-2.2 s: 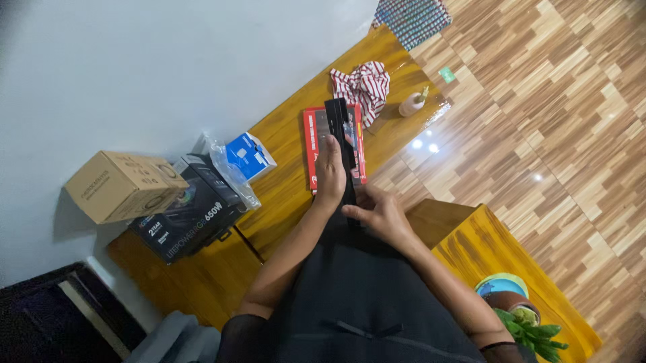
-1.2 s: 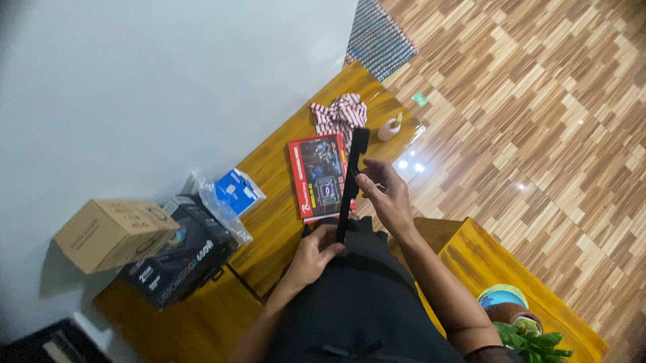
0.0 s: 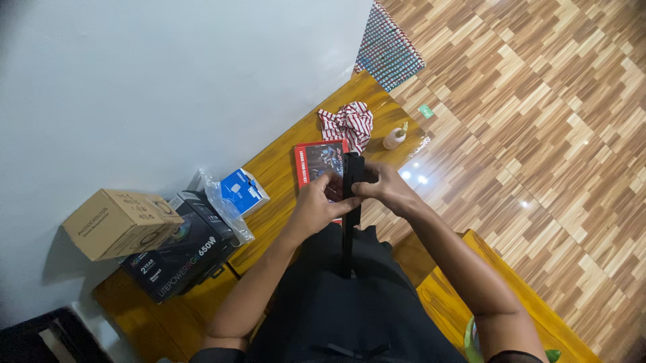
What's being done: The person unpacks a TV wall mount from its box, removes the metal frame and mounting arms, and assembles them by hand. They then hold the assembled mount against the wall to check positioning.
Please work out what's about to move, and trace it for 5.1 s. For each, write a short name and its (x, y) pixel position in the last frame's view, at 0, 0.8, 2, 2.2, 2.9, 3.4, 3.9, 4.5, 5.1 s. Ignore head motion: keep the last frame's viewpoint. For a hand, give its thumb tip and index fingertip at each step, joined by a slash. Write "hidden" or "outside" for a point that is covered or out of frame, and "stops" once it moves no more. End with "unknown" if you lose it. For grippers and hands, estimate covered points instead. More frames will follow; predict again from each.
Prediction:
black metal mounting arm: (349, 214) (347, 213) (344, 231) (345, 229) (336, 232) (336, 232) (323, 223) (295, 222) (304, 214)
black metal mounting arm: (351, 214) (349, 213) (347, 231) (347, 229) (338, 232) (338, 232) (325, 223) (297, 222) (305, 214)
left hand: (360, 201)/(346, 189) (353, 218)/(341, 198) (339, 199)/(356, 201) (336, 200)/(354, 206) (326, 177)/(345, 179) (321, 178)/(341, 176) (303, 194)/(333, 195) (287, 198)/(293, 201) (313, 202)/(308, 206)
right hand: (357, 190)/(351, 177) (359, 216)/(347, 187) (355, 182)/(355, 180) (353, 179)/(350, 175) (339, 201)/(335, 174) (337, 201)/(339, 176) (313, 190)/(313, 162) (361, 181)/(365, 182) (341, 196)/(340, 190)

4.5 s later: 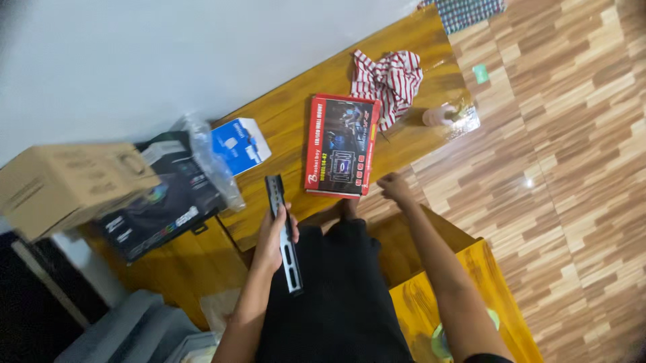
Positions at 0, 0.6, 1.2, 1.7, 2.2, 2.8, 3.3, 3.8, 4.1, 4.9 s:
black metal mounting arm: (285, 235) (298, 217) (269, 178) (266, 179) (263, 182) (260, 184) (259, 184) (258, 187) (259, 187) (282, 202)
black metal mounting arm: (287, 235) (300, 217) (271, 179) (268, 179) (265, 183) (262, 184) (261, 184) (260, 187) (260, 187) (284, 202)
red cardboard TV mount box: (341, 145) (338, 155) (320, 149) stops
clear plastic bag of screws: hidden hidden (332, 167) (332, 167) (332, 167) (333, 177) (335, 180) (347, 182) (340, 185) (345, 174)
small black plastic piece: hidden hidden (339, 151) (341, 155) (346, 156) (341, 137) stops
left hand: (282, 206)/(289, 205) (313, 207)/(306, 206) (281, 184)/(267, 174) (278, 187)/(265, 178) (275, 189)/(260, 178) (273, 190)/(260, 183) (271, 190)/(257, 179) (270, 193)/(256, 184) (271, 194)/(257, 184) (286, 205)/(284, 187)
right hand: (376, 179)/(380, 180) (348, 194)/(348, 186) (330, 202)/(327, 195) (340, 152)/(342, 155) (347, 156)/(343, 155) (334, 187)/(347, 172) (340, 188)/(347, 185) (356, 190)/(356, 188) (347, 194)/(345, 192) (350, 192)/(354, 187)

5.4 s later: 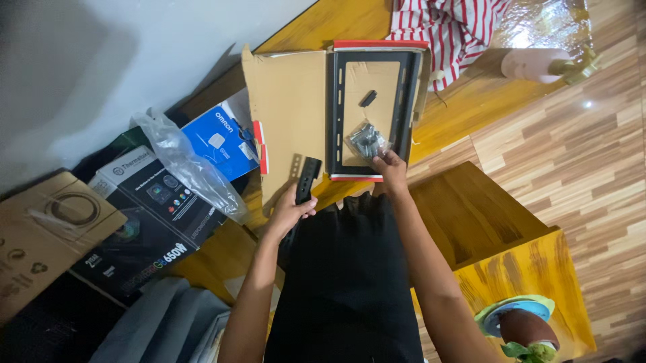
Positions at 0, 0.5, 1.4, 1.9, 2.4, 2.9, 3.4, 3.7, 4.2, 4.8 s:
black metal mounting arm: (301, 197) (304, 199) (308, 196) (329, 217) (338, 302) (340, 345) (342, 341) (347, 337) (346, 333) (345, 314)
black metal mounting arm: (303, 197) (306, 199) (310, 196) (331, 217) (341, 303) (344, 346) (346, 341) (351, 338) (350, 334) (349, 315)
black rectangular metal wall frame: (372, 112) (373, 112) (372, 115) (461, 114) hidden hidden hidden hidden hidden hidden
left hand: (314, 200)/(310, 190) (313, 210)/(302, 192) (314, 207)/(303, 193) (342, 225)/(332, 206) (358, 325)/(349, 300) outside/(350, 339) outside/(353, 333) (364, 362)/(353, 336) (361, 357)/(345, 335) (364, 339)/(344, 316)
right hand: (375, 157)/(376, 150) (392, 154)/(405, 149) (392, 153)/(400, 151) (474, 165)/(471, 165) outside outside outside outside outside outside

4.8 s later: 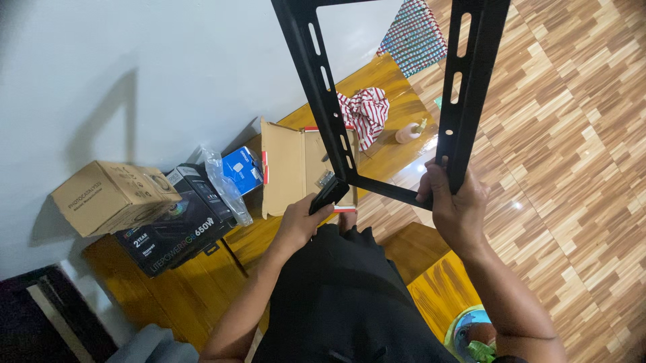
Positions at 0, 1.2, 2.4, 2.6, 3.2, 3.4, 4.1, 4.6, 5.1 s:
black metal mounting arm: (323, 200) (280, 159) (274, 156) (272, 155) (299, 161) (311, 183) (312, 200) (318, 204) (320, 203)
black metal mounting arm: (325, 200) (282, 159) (276, 156) (274, 155) (301, 161) (313, 183) (314, 200) (320, 204) (322, 203)
black rectangular metal wall frame: (394, 91) (463, 103) (467, 101) (467, 101) (471, 94) (485, 64) (446, 59) (414, 64) (428, 66)
left hand: (335, 206)/(324, 214) (242, 142)/(257, 142) (237, 136)/(255, 139) (238, 138)/(256, 139) (280, 142)/(303, 143) (291, 156)/(321, 170) (311, 179)/(322, 202) (318, 189)/(323, 211) (319, 186)/(320, 216)
right hand: (431, 166)/(430, 167) (455, 175)/(452, 177) (455, 182)/(451, 184) (454, 183)/(452, 182) (458, 178)/(455, 178) (476, 158)/(472, 161) (454, 153)/(452, 153) (449, 138)/(447, 141) (451, 140)/(449, 143)

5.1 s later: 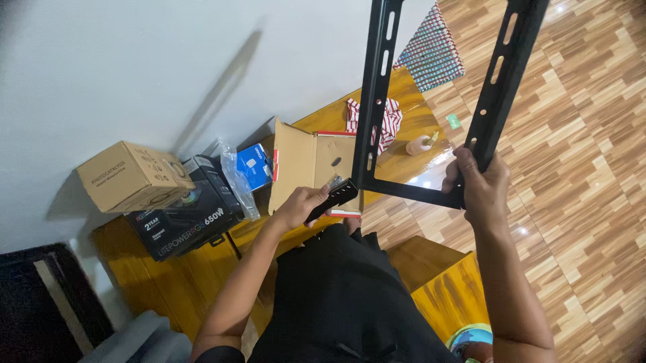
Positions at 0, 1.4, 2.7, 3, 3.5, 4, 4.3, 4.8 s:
black metal mounting arm: (327, 204) (326, 209) (324, 199) (325, 199) (326, 196) (314, 209) (284, 214) (311, 207)
black metal mounting arm: (329, 204) (328, 209) (326, 199) (327, 199) (328, 196) (316, 209) (286, 214) (313, 207)
black rectangular metal wall frame: (442, 79) (426, 109) (413, 105) (409, 107) (390, 112) (399, 101) (399, 124) (356, 136)
left hand: (328, 187)/(325, 216) (327, 193)/(323, 221) (320, 186)/(316, 218) (320, 185)/(316, 215) (321, 184)/(315, 213) (315, 193)/(312, 211) (283, 192)/(293, 203) (309, 196)/(315, 202)
right hand: (460, 150)/(457, 153) (450, 152)/(447, 157) (429, 174)/(428, 177) (425, 176)/(423, 180) (415, 182)/(417, 183) (433, 161)/(433, 163) (412, 151)/(412, 157) (365, 151)/(364, 156)

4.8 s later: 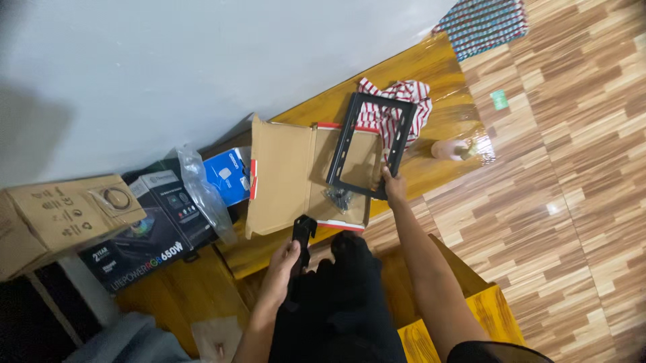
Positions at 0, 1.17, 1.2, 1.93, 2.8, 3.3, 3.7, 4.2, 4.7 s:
black metal mounting arm: (299, 252) (276, 287) (273, 263) (252, 252) (275, 256) (283, 244) (286, 223) (293, 234) (302, 244)
black metal mounting arm: (301, 252) (294, 281) (291, 290) (298, 295) (400, 268) (402, 234) (379, 228) (351, 226) (317, 237)
black rectangular metal wall frame: (371, 145) (357, 188) stops
left hand: (297, 241)/(306, 244) (285, 260)/(294, 246) (277, 258)/(289, 246) (252, 253)/(268, 249) (243, 212)/(293, 213) (242, 199)/(292, 198) (243, 184)/(280, 183) (249, 208)/(284, 196) (263, 206)/(300, 198)
right hand: (382, 162)/(380, 167) (310, 285)/(320, 262) (312, 286)/(322, 263) (344, 283)/(354, 258) (464, 282)/(476, 265) (466, 261)/(463, 252) (438, 254)/(433, 248) (369, 253)/(365, 249) (347, 278)/(344, 279)

